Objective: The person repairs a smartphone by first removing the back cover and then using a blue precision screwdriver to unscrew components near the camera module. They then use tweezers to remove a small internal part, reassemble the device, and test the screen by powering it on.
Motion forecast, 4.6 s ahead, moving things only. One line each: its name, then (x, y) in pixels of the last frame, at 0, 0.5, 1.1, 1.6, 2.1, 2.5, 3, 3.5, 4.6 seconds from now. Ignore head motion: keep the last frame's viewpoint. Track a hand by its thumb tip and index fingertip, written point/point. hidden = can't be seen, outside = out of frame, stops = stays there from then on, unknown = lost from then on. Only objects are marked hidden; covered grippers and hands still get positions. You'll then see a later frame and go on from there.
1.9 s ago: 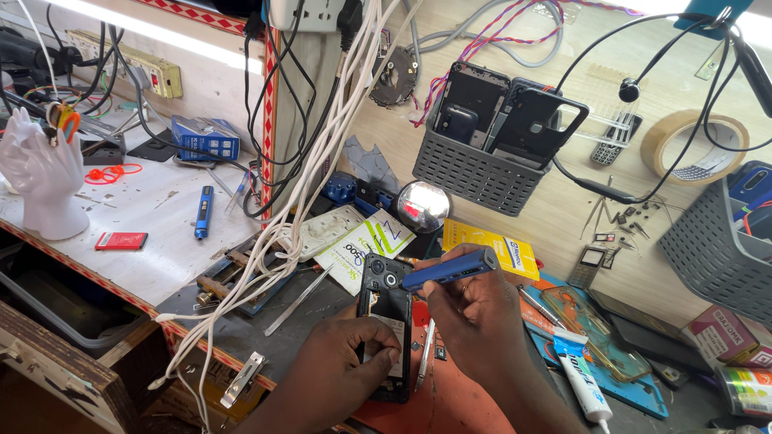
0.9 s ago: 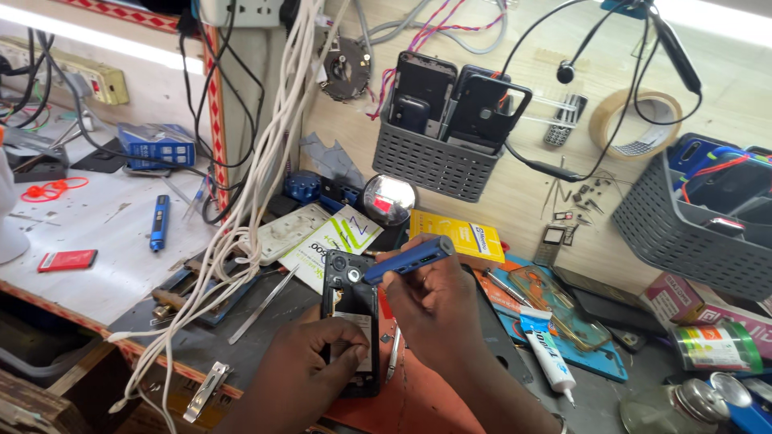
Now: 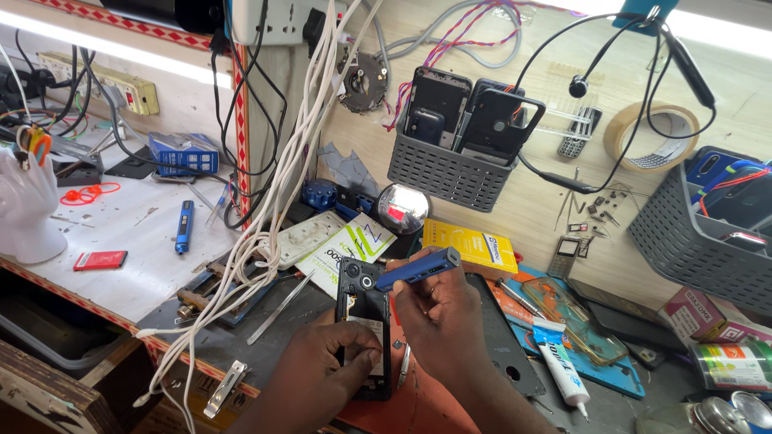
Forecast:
blue precision screwdriver: (417, 270) (446, 269) (431, 278) (438, 276) (449, 270) (441, 269) (428, 269) (418, 269) (419, 269)
left hand: (372, 362)/(371, 360) (364, 336)/(363, 333) (363, 334)/(365, 328) (358, 338)/(362, 334) (360, 321)/(360, 316) (362, 337)/(370, 322) (365, 343)/(376, 330) (363, 347)/(376, 341) (363, 347)/(375, 341)
right hand: (401, 286)/(412, 265) (438, 281)/(440, 261) (431, 290)/(431, 265) (432, 291)/(433, 264) (437, 285)/(441, 267) (430, 279)/(432, 262) (422, 278)/(418, 263) (409, 281)/(411, 263) (408, 282)/(411, 263)

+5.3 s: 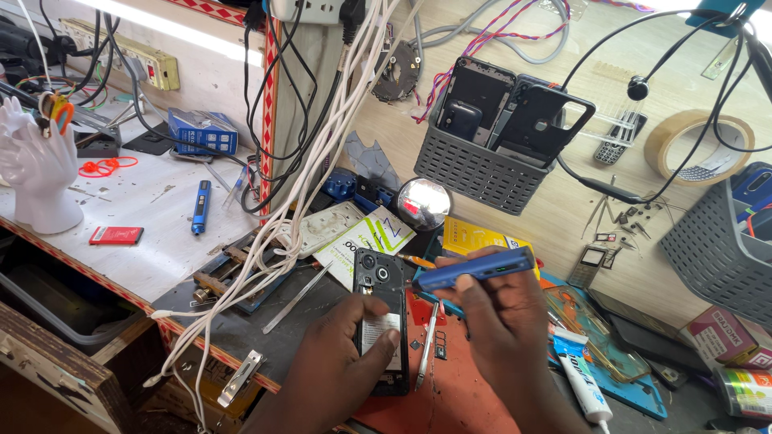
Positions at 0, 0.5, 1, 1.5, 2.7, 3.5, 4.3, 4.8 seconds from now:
left hand: (390, 333)/(382, 314) (383, 324)/(375, 323) (393, 319)/(383, 315) (386, 310)/(371, 331) (398, 331)/(387, 315) (388, 329)/(384, 317) (385, 326)/(385, 317) (387, 334)/(383, 288)
right hand: (466, 275)/(464, 259) (485, 272)/(479, 258) (480, 272)/(471, 258) (481, 269)/(473, 262) (472, 281)/(463, 260) (454, 295)/(459, 269) (457, 296)/(462, 270) (463, 287)/(469, 263)

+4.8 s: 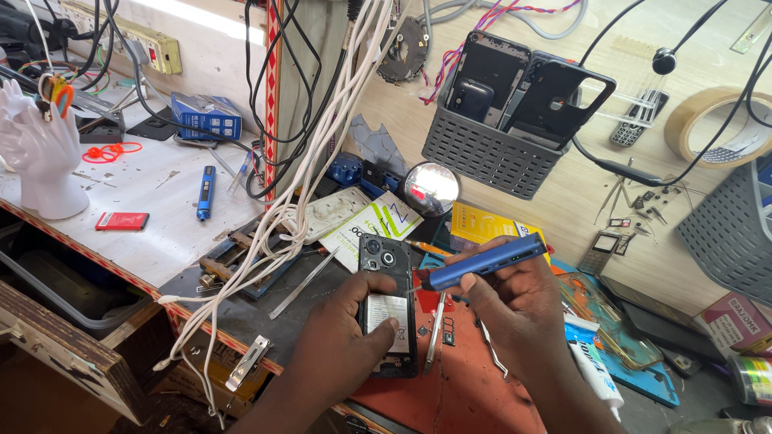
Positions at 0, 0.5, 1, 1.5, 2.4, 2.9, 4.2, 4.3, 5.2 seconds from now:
blue precision screwdriver: (482, 264) (479, 259) (472, 260) (462, 259) (460, 256) (460, 254) (451, 253) (451, 253) (486, 250)
black smartphone with exposed battery: (387, 305) (395, 316) (395, 315) (394, 316) (395, 316) (395, 318) stops
left hand: (393, 325)/(389, 279) (396, 338)/(384, 250) (396, 337)/(386, 250) (395, 339)/(383, 254) (394, 340)/(387, 251) (393, 341)/(388, 251) (399, 345)/(398, 264) (399, 345)/(399, 264) (398, 341)/(390, 266)
right hand: (471, 278)/(477, 253) (462, 274)/(471, 255) (453, 279)/(463, 254) (439, 278)/(449, 254) (436, 272)/(447, 255) (439, 271)/(447, 251) (431, 270)/(445, 251) (431, 270)/(445, 250) (471, 260)/(482, 242)

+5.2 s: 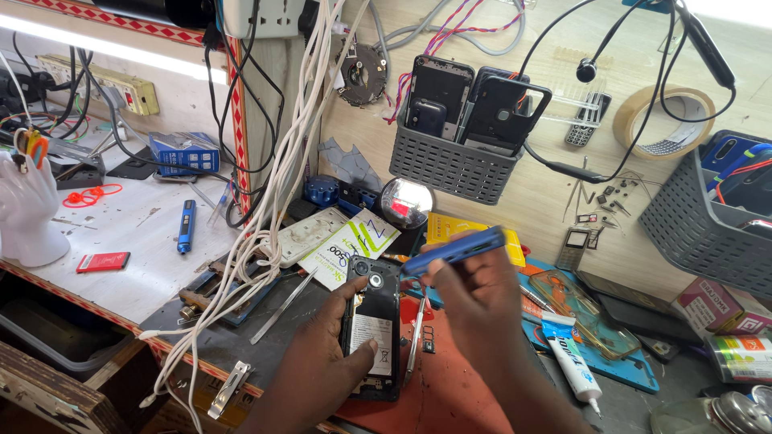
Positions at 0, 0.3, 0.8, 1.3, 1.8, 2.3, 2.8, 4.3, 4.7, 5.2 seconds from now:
blue precision screwdriver: (452, 252) (471, 246) (453, 257) (442, 272) (426, 273) (423, 273) (437, 271) (459, 263) (446, 268) (446, 271)
left hand: (378, 345)/(367, 275) (379, 347)/(368, 277) (376, 351)/(369, 279) (380, 355)/(374, 282) (379, 362)/(382, 286) (380, 364)/(383, 287) (371, 344)/(354, 266) (374, 326)/(373, 298) (380, 330)/(379, 323) (377, 327)/(374, 331)
right hand: (439, 263)/(448, 245) (462, 253)/(469, 235) (446, 268)/(447, 251) (413, 286)/(420, 269) (401, 296)/(408, 283) (388, 294)/(400, 282) (410, 282)/(411, 292) (466, 266)/(448, 254) (445, 278)/(437, 254) (437, 287)/(435, 263)

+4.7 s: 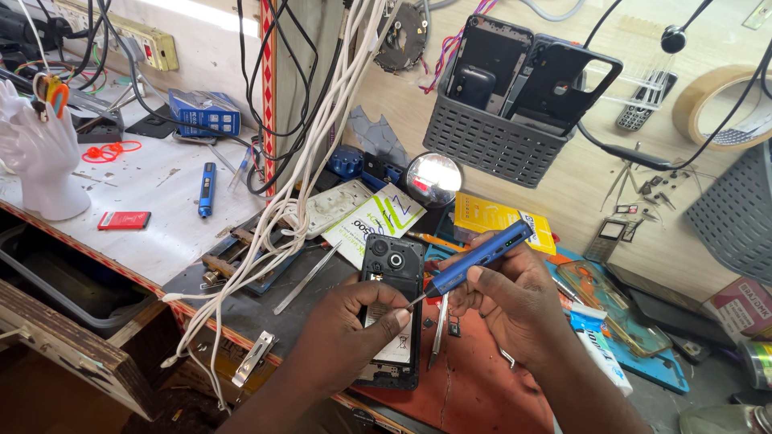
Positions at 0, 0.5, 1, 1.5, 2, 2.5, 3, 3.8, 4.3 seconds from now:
blue precision screwdriver: (479, 258) (481, 261) (482, 260) (481, 262) (507, 247) (501, 248) (489, 246) (463, 236) (454, 237)
left hand: (406, 319)/(403, 310) (402, 315)/(397, 319) (406, 320)/(398, 315) (403, 318)/(397, 314) (401, 323)/(393, 313) (397, 330)/(398, 317) (396, 334)/(400, 318) (391, 336)/(401, 321) (392, 340)/(402, 325)
right hand: (478, 268)/(469, 242) (471, 277)/(468, 251) (471, 274)/(472, 248) (469, 276)/(469, 252) (491, 264)/(502, 241) (482, 263)/(497, 241) (470, 258)/(478, 236) (445, 255)/(458, 227) (440, 257)/(452, 228)

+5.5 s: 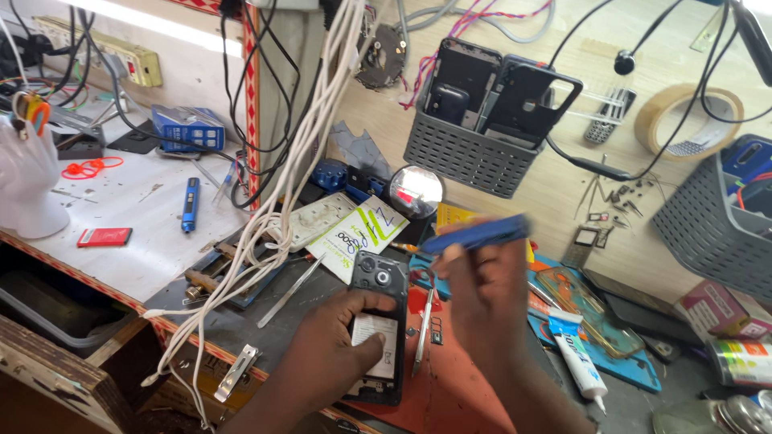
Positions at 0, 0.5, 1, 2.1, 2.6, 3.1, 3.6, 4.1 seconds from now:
blue precision screwdriver: (474, 236) (479, 280) (493, 277) (493, 277) (493, 277) (493, 277) (493, 277) hidden
black smartphone with exposed battery: (376, 327) (349, 308) (347, 303) (358, 324) (359, 334) stops
small black SIM tray: (437, 330) (437, 330) (437, 330) hidden (442, 336) (445, 312) (447, 290) (450, 269)
left hand: (380, 339)/(389, 303) (350, 306)/(341, 259) (345, 300)/(343, 261) (367, 305)/(346, 285) (445, 293)/(428, 270) (431, 249)/(429, 251) (434, 260)/(434, 263) (438, 258)/(438, 263)
right hand: (455, 249)/(471, 225) (474, 297)/(494, 282) (433, 342)/(443, 327) (441, 345)/(449, 329) (449, 334)/(447, 327) (443, 342)/(450, 338) (442, 343)/(444, 330) (458, 275)/(458, 264)

